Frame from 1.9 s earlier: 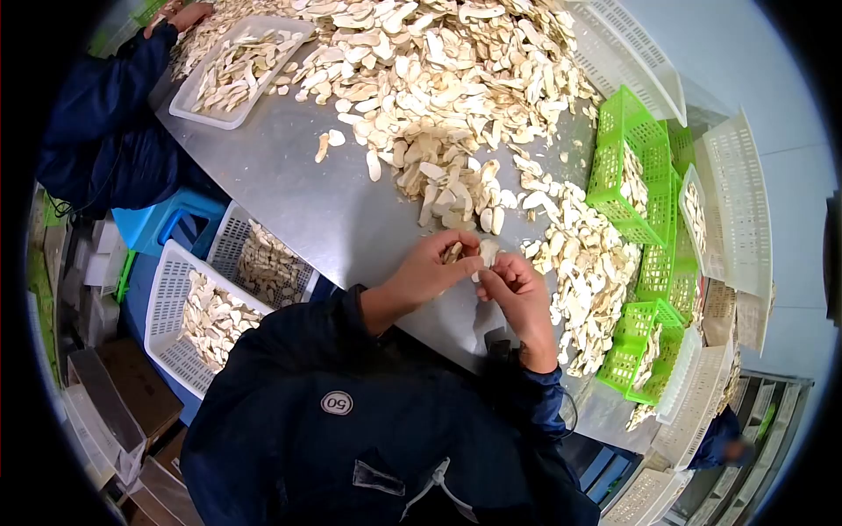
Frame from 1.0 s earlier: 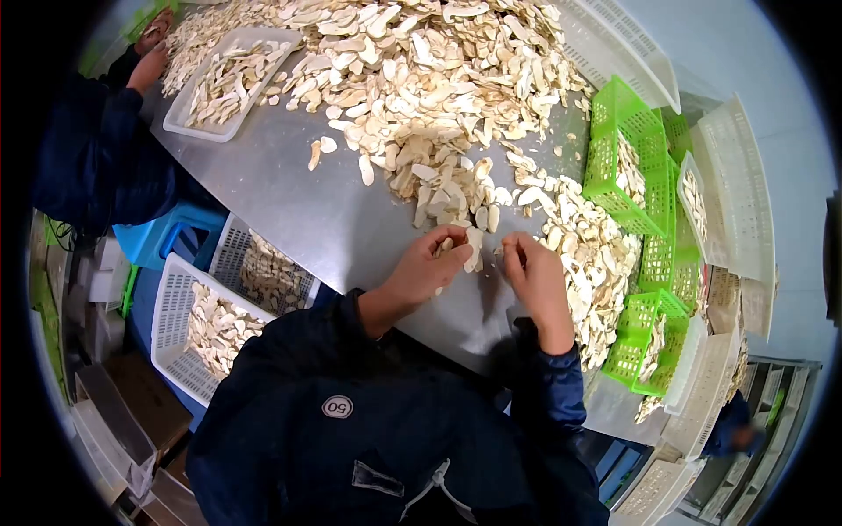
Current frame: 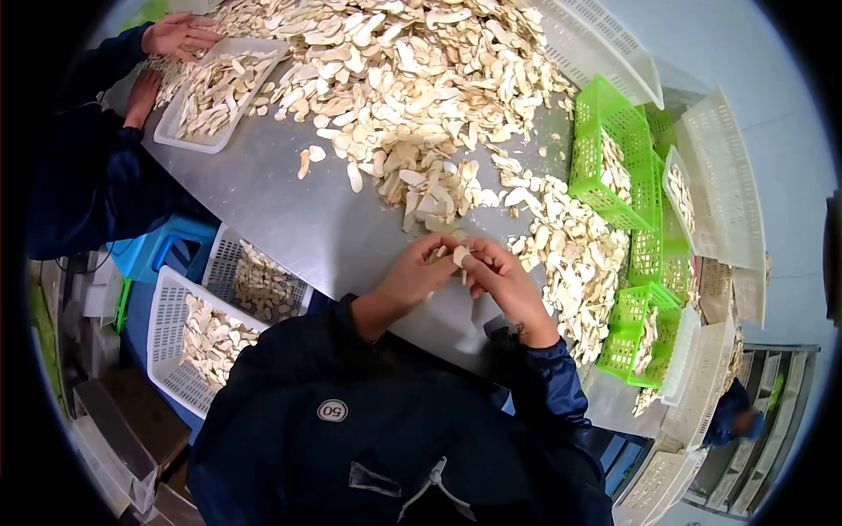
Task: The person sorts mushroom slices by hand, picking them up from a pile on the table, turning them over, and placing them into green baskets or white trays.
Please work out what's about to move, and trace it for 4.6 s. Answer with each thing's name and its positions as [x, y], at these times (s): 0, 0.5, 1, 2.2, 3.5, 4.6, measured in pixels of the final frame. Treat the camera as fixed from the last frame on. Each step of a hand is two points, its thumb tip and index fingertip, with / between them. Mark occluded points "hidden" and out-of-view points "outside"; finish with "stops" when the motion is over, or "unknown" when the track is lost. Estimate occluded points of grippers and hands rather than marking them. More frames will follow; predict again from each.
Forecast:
handful of mushroom slices: [438, 255] [430, 271] [429, 265] [447, 272] [452, 291] [435, 278]
pale mushroom slice: [462, 258] [575, 212] hidden hidden hidden hidden
left hand: [460, 255]/[464, 255] [445, 239]/[458, 239] [427, 226]/[447, 222] [473, 276]/[467, 289] [472, 283]/[477, 281] [457, 258]/[462, 237]
right hand: [467, 259]/[458, 250] [588, 209]/[572, 197] [428, 320]/[420, 313] [456, 229]/[466, 222] [522, 250]/[523, 248] [498, 215]/[497, 199]

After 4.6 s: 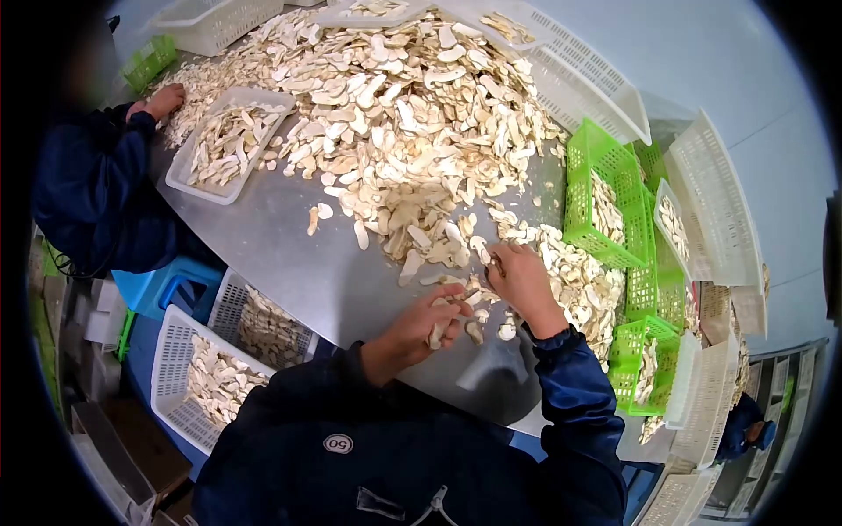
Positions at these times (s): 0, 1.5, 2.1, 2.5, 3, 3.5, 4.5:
handful of mushroom slices: [439, 329] [437, 325] [463, 351] [458, 381] [460, 345] [443, 313] [433, 306]
narrow mushroom slice: hidden hidden hidden hidden [451, 269] [479, 272] hidden
left hand: [459, 310]/[463, 290] [455, 299]/[459, 287] [479, 368]/[483, 365] [466, 406]/[473, 401] [476, 361]/[483, 357] [465, 319]/[467, 309] [441, 286]/[442, 274]
right hand: [496, 267]/[495, 252] [519, 288]/[520, 267] [491, 305]/[493, 278] [454, 320]/[448, 279] [518, 296]/[519, 281] [483, 282]/[482, 265] [457, 271]/[456, 267]

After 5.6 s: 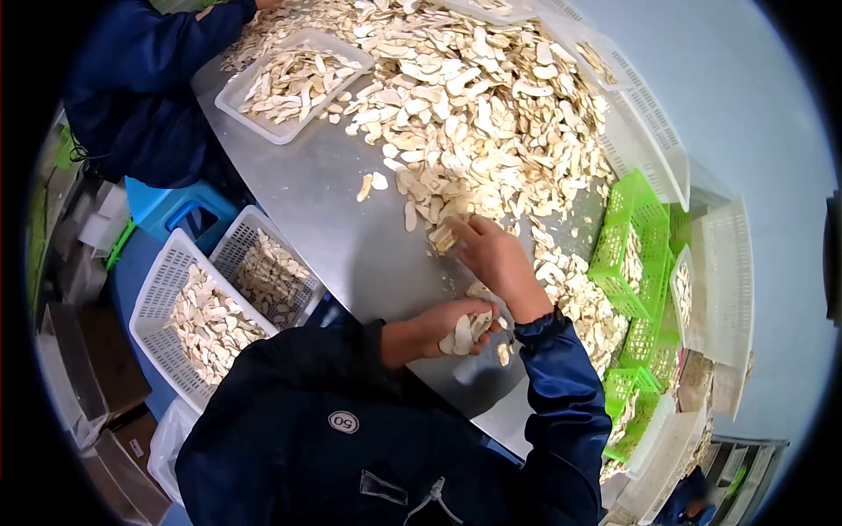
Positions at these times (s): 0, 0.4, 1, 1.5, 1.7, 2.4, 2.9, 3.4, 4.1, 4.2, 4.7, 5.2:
handful of mushroom slices: [466, 333] [466, 331] [468, 333] [467, 334] [467, 334] [469, 334] [469, 364] [471, 361] [471, 359] stops
long curved mushroom slice: hidden hidden hidden hidden hidden [528, 260] [509, 311] [522, 319] hidden hidden hidden hidden
left hand: [488, 306]/[498, 313] [489, 304]/[497, 309] [491, 312]/[498, 313] [491, 309]/[498, 314] [492, 308]/[498, 314] [494, 308]/[501, 316] [500, 362]/[506, 366] [502, 354]/[506, 362] [500, 349]/[504, 352] stops
right hand: [465, 250]/[457, 220] [506, 227]/[501, 242] [638, 126]/[622, 123] [505, 257]/[506, 230] [523, 260]/[528, 250] [538, 266]/[534, 253] [523, 313]/[518, 302] [532, 328]/[530, 320] [532, 306]/[523, 293] [523, 287]/[524, 277] [526, 267]/[523, 265] [510, 252]/[507, 247]

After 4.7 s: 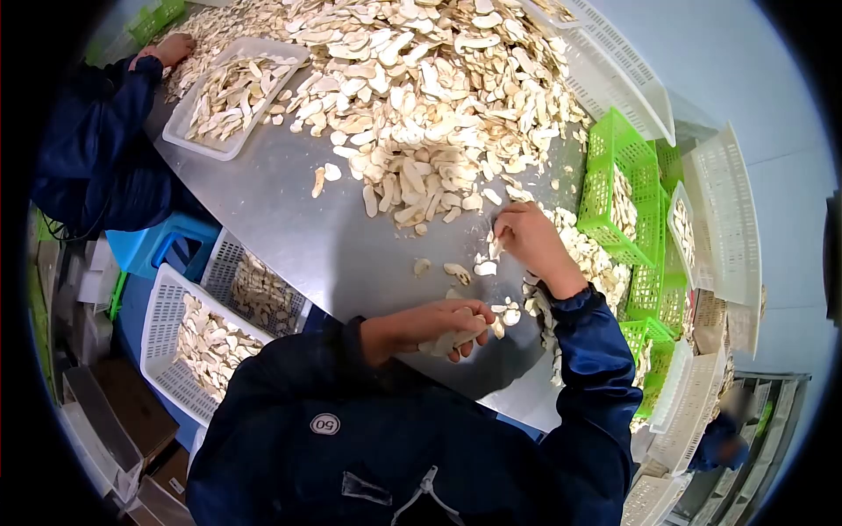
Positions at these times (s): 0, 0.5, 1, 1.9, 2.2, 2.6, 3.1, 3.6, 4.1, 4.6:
handful of mushroom slices: [451, 339] [452, 337] [449, 337] [451, 339] [448, 336] [450, 331] [449, 321] stops
broad oval mushroom slice: hidden hidden hidden hidden hidden [498, 245] [545, 207] hidden hidden hidden
left hand: [483, 322]/[491, 325] [483, 321]/[490, 323] [484, 320]/[491, 320] [483, 318]/[490, 323] [482, 316]/[489, 319] [479, 306]/[487, 310] [475, 292]/[483, 299] [473, 291]/[483, 298] stops
right hand: [504, 231]/[501, 229] [483, 218]/[479, 213] [462, 204]/[445, 186] [491, 207]/[482, 181] [478, 249]/[464, 230] [511, 246]/[512, 243] [547, 214]/[540, 221] [494, 213]/[493, 199] [507, 219]/[502, 215] [494, 205]/[501, 182]

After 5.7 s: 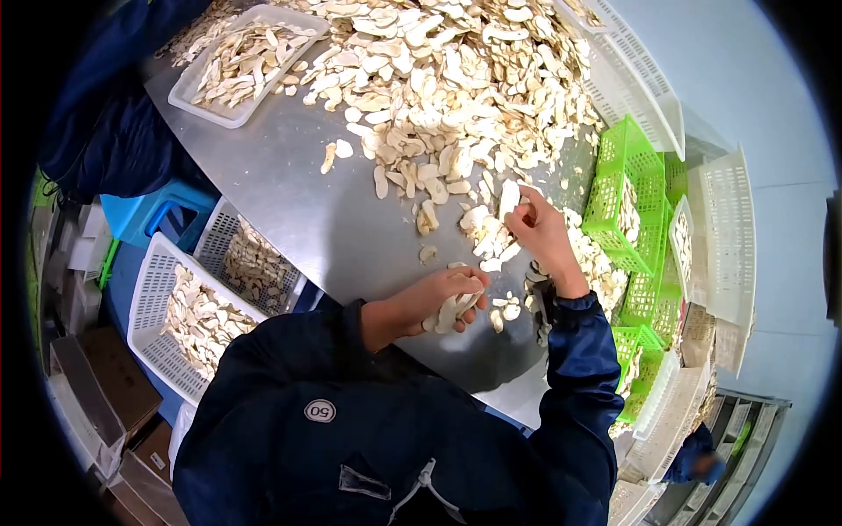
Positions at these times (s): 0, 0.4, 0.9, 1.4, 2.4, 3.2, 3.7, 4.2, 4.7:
handful of mushroom slices: [451, 310] [452, 309] [451, 312] [450, 310] [451, 315] [458, 304] [456, 298] [494, 291] [530, 286]
long white mushroom slice: [509, 199] [506, 203] [701, 322] hidden hidden hidden hidden hidden hidden
left hand: [482, 282]/[486, 287] [481, 281]/[486, 286] [479, 281]/[486, 287] [479, 281]/[485, 286] [479, 287]/[485, 289] [469, 275]/[477, 278] [466, 265]/[470, 273] [505, 261]/[502, 266] [542, 264]/[530, 268]
right hand: [510, 217]/[518, 194] [506, 219]/[503, 212] [690, 302]/[684, 296] [526, 204]/[536, 190] [533, 246]/[532, 234] [697, 320]/[693, 316] [663, 309]/[660, 305] [670, 314]/[666, 307] [671, 318]/[669, 310]

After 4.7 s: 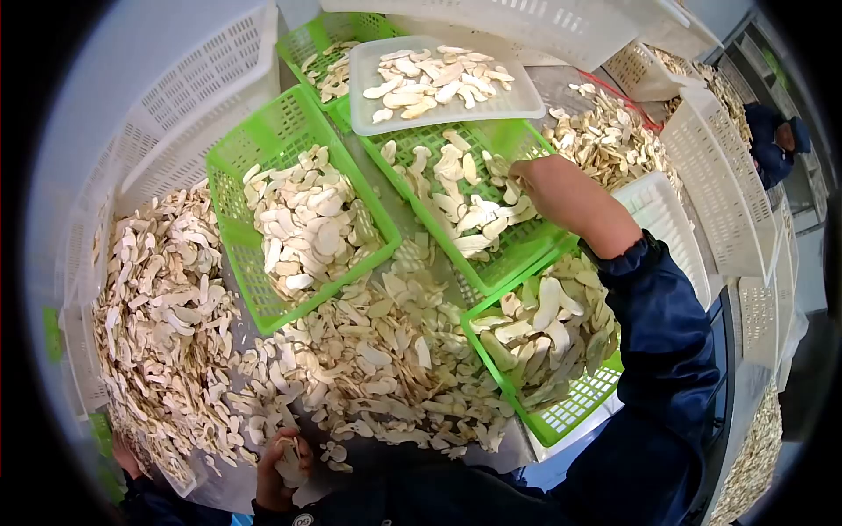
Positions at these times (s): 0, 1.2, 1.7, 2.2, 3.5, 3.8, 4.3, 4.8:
handful of mushroom slices: [291, 464] [297, 453] [299, 450] [293, 449] [286, 466] [300, 494] [290, 523] outside
left hand: [277, 444]/[292, 433] [289, 434]/[303, 422] [290, 432]/[303, 421] [284, 428]/[300, 418] [273, 448]/[290, 432] [284, 477]/[298, 462] [269, 509]/[281, 498] outside/[242, 518]
right hand: [536, 185]/[519, 178] [507, 202]/[486, 200] [510, 206]/[493, 199] [524, 171]/[513, 168] [478, 177]/[465, 167] [555, 235]/[532, 206] unknown

